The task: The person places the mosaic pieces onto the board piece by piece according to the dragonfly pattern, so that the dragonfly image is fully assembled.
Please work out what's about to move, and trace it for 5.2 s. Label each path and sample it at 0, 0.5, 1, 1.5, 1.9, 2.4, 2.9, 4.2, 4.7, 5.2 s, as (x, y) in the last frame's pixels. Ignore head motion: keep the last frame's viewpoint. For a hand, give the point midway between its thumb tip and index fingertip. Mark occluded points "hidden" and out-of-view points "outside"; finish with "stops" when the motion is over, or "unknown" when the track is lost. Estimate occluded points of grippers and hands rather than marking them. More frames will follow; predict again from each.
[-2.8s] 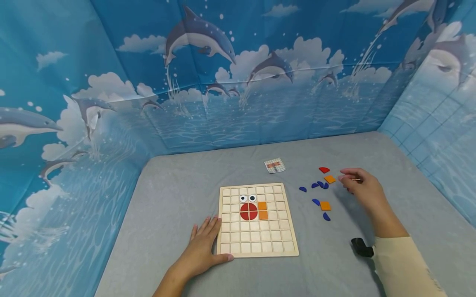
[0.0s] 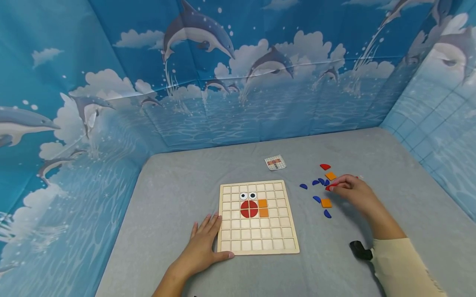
red quarter-circle piece: (331, 186) (310, 190) (292, 192) (279, 194) (273, 199) (271, 203) stops
right hand: (337, 184) (316, 187) (299, 190) (286, 192) (280, 197) (278, 200) (278, 200) (306, 170) (338, 160) (355, 167)

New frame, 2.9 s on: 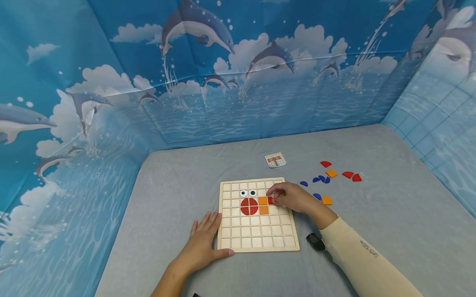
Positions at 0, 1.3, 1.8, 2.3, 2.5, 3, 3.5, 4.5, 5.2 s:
red quarter-circle piece: (347, 174) (347, 174) (347, 174) (347, 174) (347, 174) (347, 174) (349, 174) (339, 168) (311, 183)
right hand: (278, 198) (307, 167) (339, 157) (356, 164) (358, 169) (358, 175) (359, 176) (345, 165) (318, 179)

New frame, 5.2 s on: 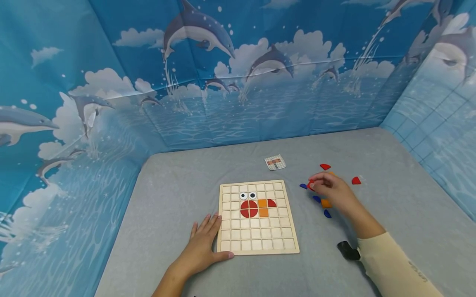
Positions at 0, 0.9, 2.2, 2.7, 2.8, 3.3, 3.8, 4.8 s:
red quarter-circle piece: (311, 186) (283, 203) (273, 213) stops
right hand: (318, 181) (289, 200) (280, 211) (280, 211) (280, 211) (283, 199) (301, 180) (329, 187)

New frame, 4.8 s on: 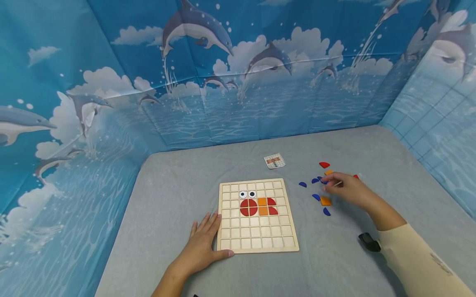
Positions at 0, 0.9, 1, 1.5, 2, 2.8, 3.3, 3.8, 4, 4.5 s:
orange square piece: (326, 201) (325, 200) (324, 199) (306, 195) (281, 193) (253, 195) (242, 199) (236, 201) stops
right hand: (328, 185) (331, 203) (331, 203) (312, 197) (289, 195) (261, 198) (250, 201) (244, 202) stops

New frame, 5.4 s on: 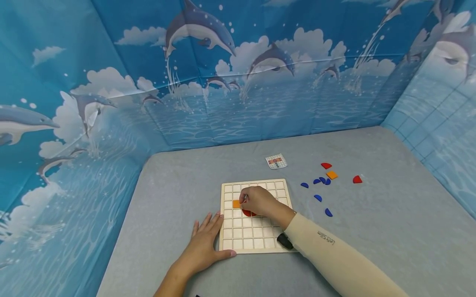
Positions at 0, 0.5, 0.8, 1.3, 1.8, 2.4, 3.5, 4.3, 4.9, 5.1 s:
orange square piece: (332, 175) (332, 175) (332, 175) hidden hidden (332, 175) (330, 174) (296, 178) (268, 189) (258, 194)
right hand: (248, 205) (256, 185) (273, 173) (307, 164) (330, 167) (340, 175) (339, 175) (305, 179) (277, 190) (267, 195)

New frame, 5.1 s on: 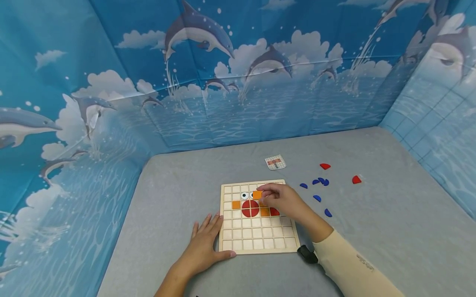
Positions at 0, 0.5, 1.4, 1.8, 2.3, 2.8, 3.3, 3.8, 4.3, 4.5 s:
orange square piece: (257, 195) (242, 205) (238, 214) stops
right hand: (266, 195) (252, 205) (245, 214) (245, 214) (246, 213) (248, 215) (249, 210) (262, 191) (291, 180) (306, 175)

